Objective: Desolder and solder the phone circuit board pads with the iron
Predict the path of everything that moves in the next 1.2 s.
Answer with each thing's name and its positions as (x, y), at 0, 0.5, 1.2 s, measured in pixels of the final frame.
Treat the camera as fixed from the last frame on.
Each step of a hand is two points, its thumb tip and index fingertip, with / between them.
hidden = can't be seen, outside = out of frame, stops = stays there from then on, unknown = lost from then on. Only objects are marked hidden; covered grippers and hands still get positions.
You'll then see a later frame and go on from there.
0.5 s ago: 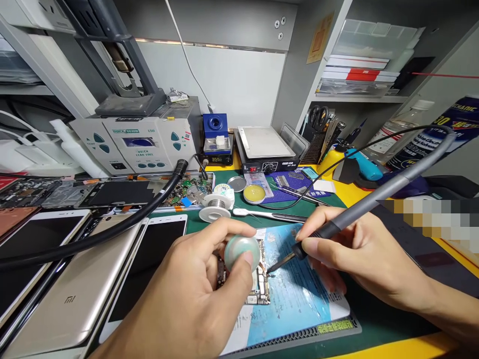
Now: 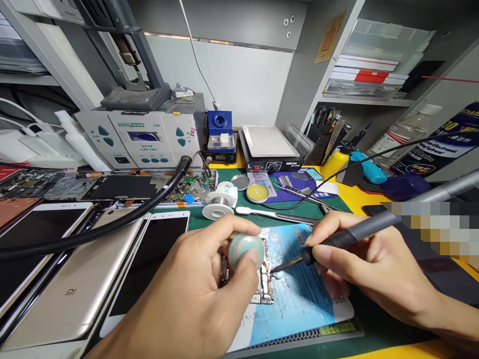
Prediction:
grey soldering iron: (370, 225) (358, 221) (343, 218)
left hand: (265, 244)/(261, 247) (262, 245)/(262, 249) (255, 244)/(264, 247)
right hand: (304, 247)/(313, 252) (306, 247)/(308, 249) (306, 241)/(303, 243)

